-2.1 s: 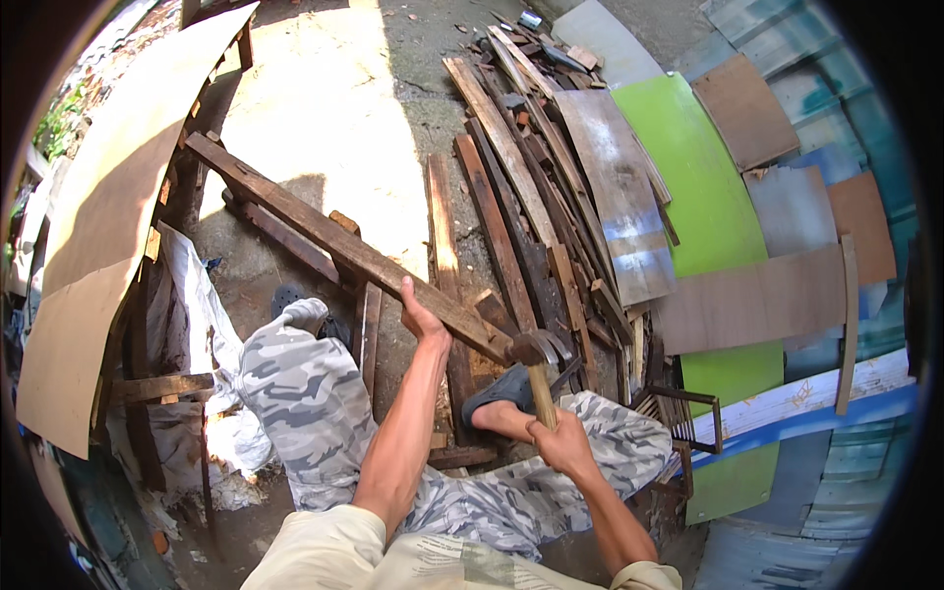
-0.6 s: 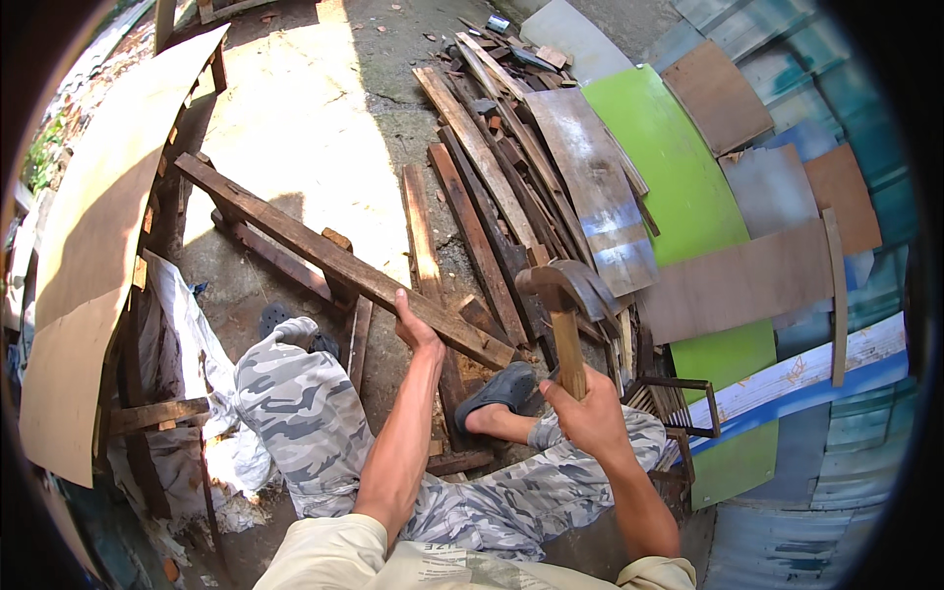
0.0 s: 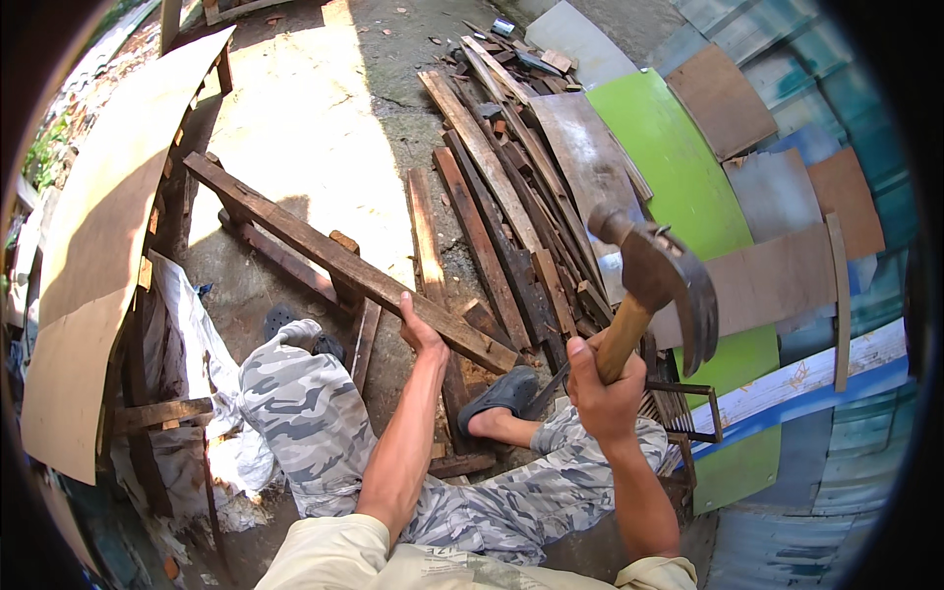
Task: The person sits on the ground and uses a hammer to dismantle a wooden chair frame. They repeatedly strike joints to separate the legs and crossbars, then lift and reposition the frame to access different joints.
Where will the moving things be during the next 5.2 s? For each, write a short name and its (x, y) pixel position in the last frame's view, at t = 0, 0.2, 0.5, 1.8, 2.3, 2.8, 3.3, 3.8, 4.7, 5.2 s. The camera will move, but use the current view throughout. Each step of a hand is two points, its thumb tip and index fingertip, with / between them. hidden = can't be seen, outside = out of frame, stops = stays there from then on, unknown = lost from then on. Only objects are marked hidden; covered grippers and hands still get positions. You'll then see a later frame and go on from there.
claw hammer with wooden handle: (634, 313) (501, 414) (555, 319) (536, 359) (553, 341) (538, 378) (565, 347) (539, 383) (588, 393) (541, 388)
wooden chair frame: (344, 267) (352, 262) (346, 266) (356, 272) (358, 263) (365, 267) (352, 270) stops
left hand: (402, 291)/(421, 295) (410, 288)/(432, 282) (407, 291)/(427, 297) (412, 297)/(431, 297) (411, 293)/(428, 292) (419, 302)/(439, 301) (409, 309)/(426, 316) (400, 314)/(421, 321) stops
right hand: (563, 355)/(570, 365) (524, 449)/(512, 439) (546, 375)/(561, 366) (556, 413)/(561, 397) (557, 401)/(565, 390) (542, 426)/(546, 412) (542, 390)/(550, 388) (517, 416)/(529, 418) (533, 416)/(536, 422) (525, 424)/(533, 424)

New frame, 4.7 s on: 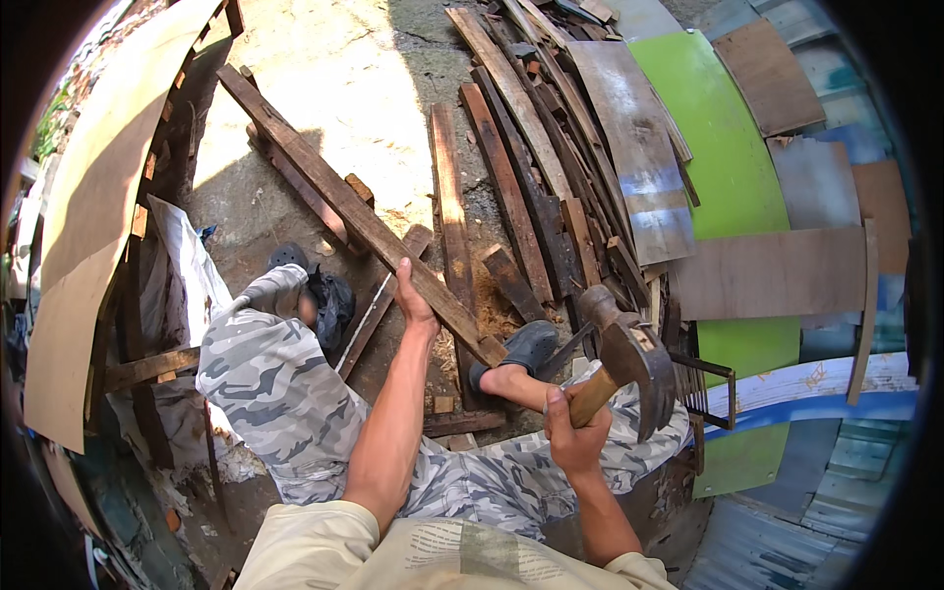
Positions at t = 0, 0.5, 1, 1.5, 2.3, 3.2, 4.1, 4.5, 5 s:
claw hammer with wooden handle: (612, 376) (558, 361) (513, 384) (604, 358) (544, 375) (614, 299) (532, 336) (567, 279) (540, 304)
wooden chair frame: (354, 215) (354, 216) (357, 221) (364, 219) (371, 214) (367, 216) (369, 216) (372, 208) (364, 226)
left hand: (401, 258)/(424, 267) (402, 262)/(424, 272) (401, 264)/(424, 274) (406, 263)/(430, 273) (414, 260)/(436, 269) (407, 259)/(433, 269) (422, 271)/(442, 276) (410, 249)/(435, 249) (382, 251)/(418, 261)
right hand: (546, 396)/(549, 402) (536, 402)/(545, 402) (511, 420)/(517, 413) (554, 393)/(553, 398) (536, 430)/(536, 416) (591, 373)/(600, 361) (561, 391)/(569, 377) (558, 356)/(570, 339) (516, 331)/(517, 321)

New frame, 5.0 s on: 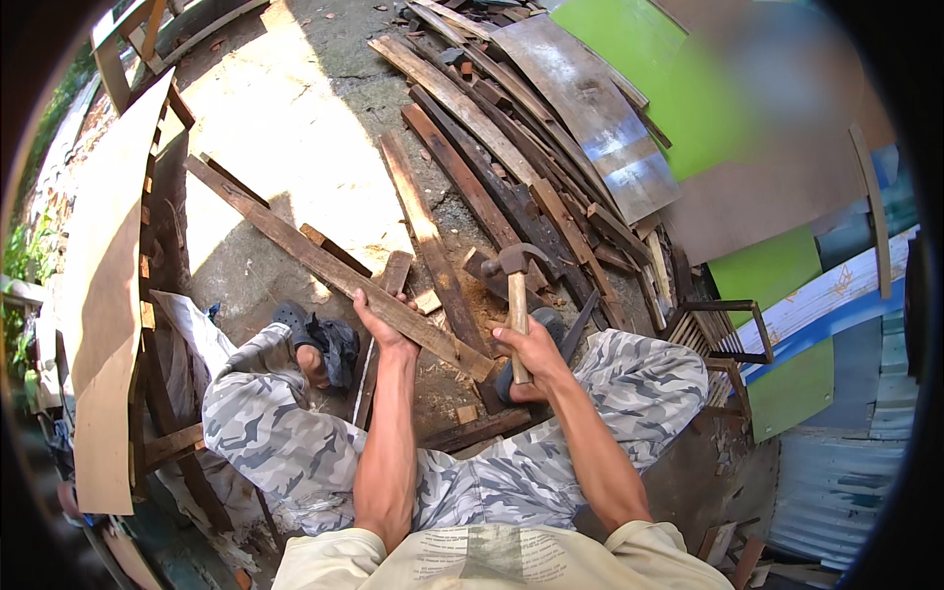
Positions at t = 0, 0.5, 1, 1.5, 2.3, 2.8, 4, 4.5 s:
claw hammer with wooden handle: (518, 298) (469, 324) (467, 337) (483, 335) (526, 352) stops
wooden chair frame: (332, 271) (324, 285) (324, 282) (326, 284) (337, 288) (327, 290) (329, 280) (334, 276)
short dark wooden block: (488, 273) (488, 273) (488, 273) (488, 273) (488, 273) (510, 292) (439, 331) (431, 337)
left hand: (354, 289)/(392, 288) (328, 301)/(372, 303) (326, 300)/(371, 301) (343, 304)/(385, 301) (344, 310)/(384, 306) (337, 316)/(381, 311) (313, 283)/(363, 280) (337, 291)/(381, 293)
right hand: (498, 330)/(500, 321) (447, 355)/(442, 354) (449, 363)/(443, 364) (467, 363)/(468, 359) (524, 342)/(537, 330) (504, 293)/(510, 281) (429, 356)/(442, 320) (416, 364)/(432, 331)

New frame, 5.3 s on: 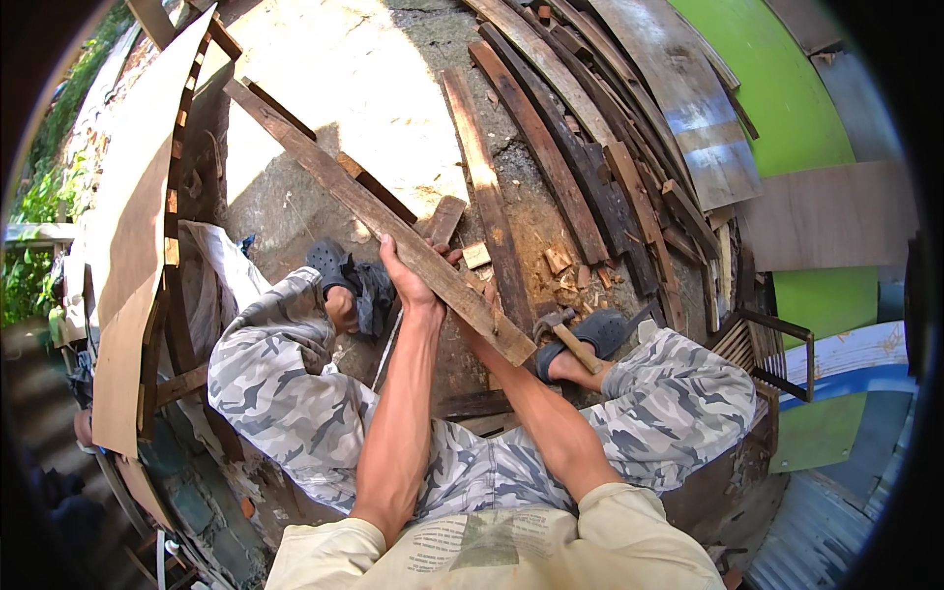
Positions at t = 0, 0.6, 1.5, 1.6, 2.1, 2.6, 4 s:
claw hammer with wooden handle: (568, 338) (568, 338) (564, 329) (565, 329) (612, 308) (596, 351) (604, 330)
left hand: (376, 240)/(421, 240) (400, 229)/(425, 231) (408, 226)/(420, 232) (412, 224)/(423, 229) (418, 224)/(422, 220) (415, 226)/(421, 226) (419, 228)/(426, 226)
right hand: (454, 307)/(468, 284) (462, 308)/(472, 278) (560, 333)/(571, 324) (561, 330)/(571, 328) (592, 337)/(605, 318) (563, 390)/(585, 349) (557, 371)/(579, 355)

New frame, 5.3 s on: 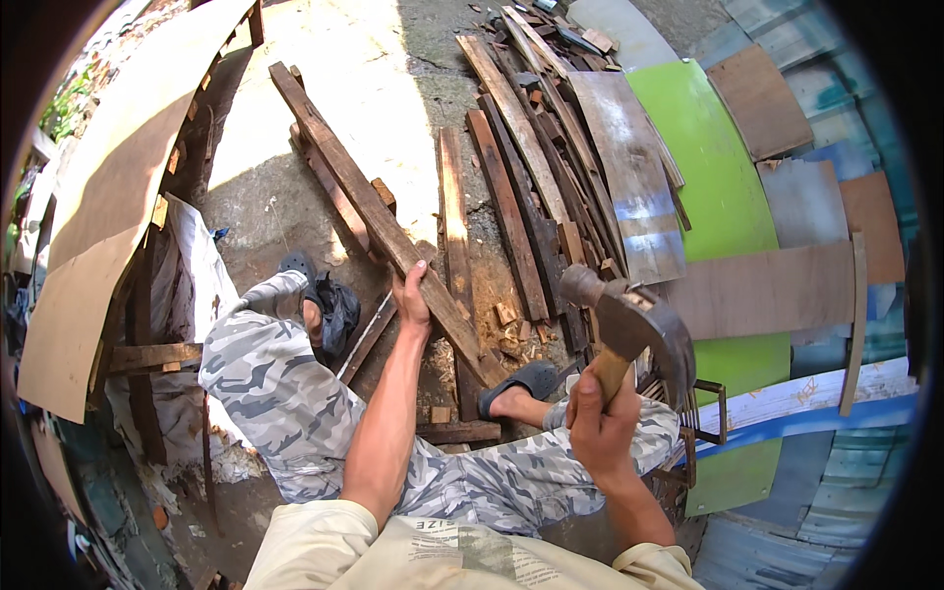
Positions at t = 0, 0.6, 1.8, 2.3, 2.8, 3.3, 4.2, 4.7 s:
claw hammer with wooden handle: (619, 351) (588, 358) (511, 357) (511, 358) (511, 357) (545, 355) (534, 372) (539, 366)
left hand: (418, 263)/(419, 260) (417, 263)/(415, 259) (397, 278)/(437, 286) (400, 275)/(437, 281) (445, 321)/(452, 269) (428, 330)/(437, 282) stops
right hand: (572, 377)/(578, 377) (556, 384)/(566, 379) (473, 382)/(491, 360) (473, 382)/(491, 360) (475, 380)/(494, 360) (522, 377)/(535, 371) (526, 390)/(540, 397) (533, 389)/(545, 396)

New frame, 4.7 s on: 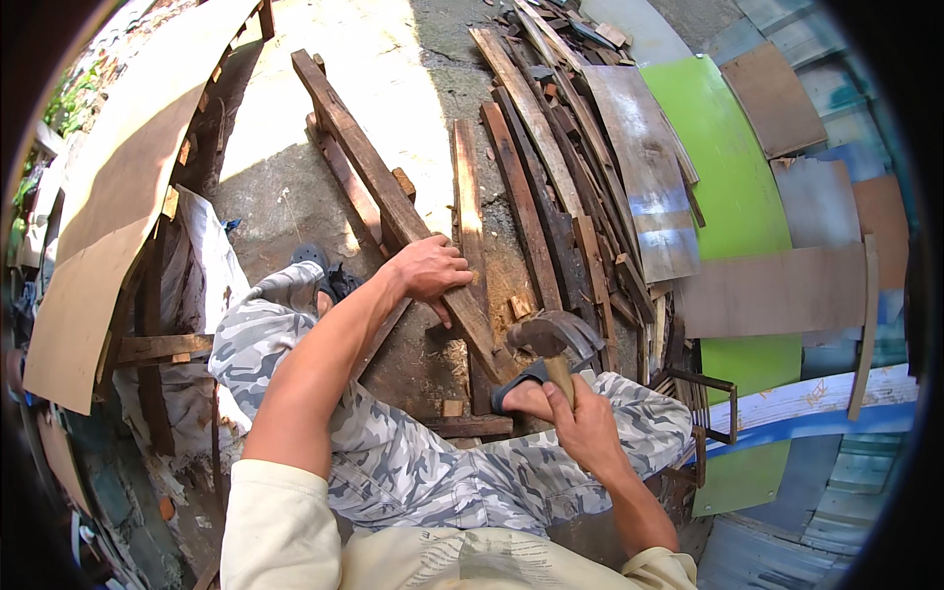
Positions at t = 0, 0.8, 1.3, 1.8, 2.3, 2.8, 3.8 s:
claw hammer with wooden handle: (558, 363) (564, 368) (547, 382) (537, 391) (533, 384) (543, 389) (541, 373)
right hand: (552, 386)/(563, 393) (563, 386)/(569, 391) (548, 397)/(561, 393) (535, 400)/(549, 401) (531, 405)/(546, 406) (537, 402)/(553, 405) (539, 392)/(556, 387)

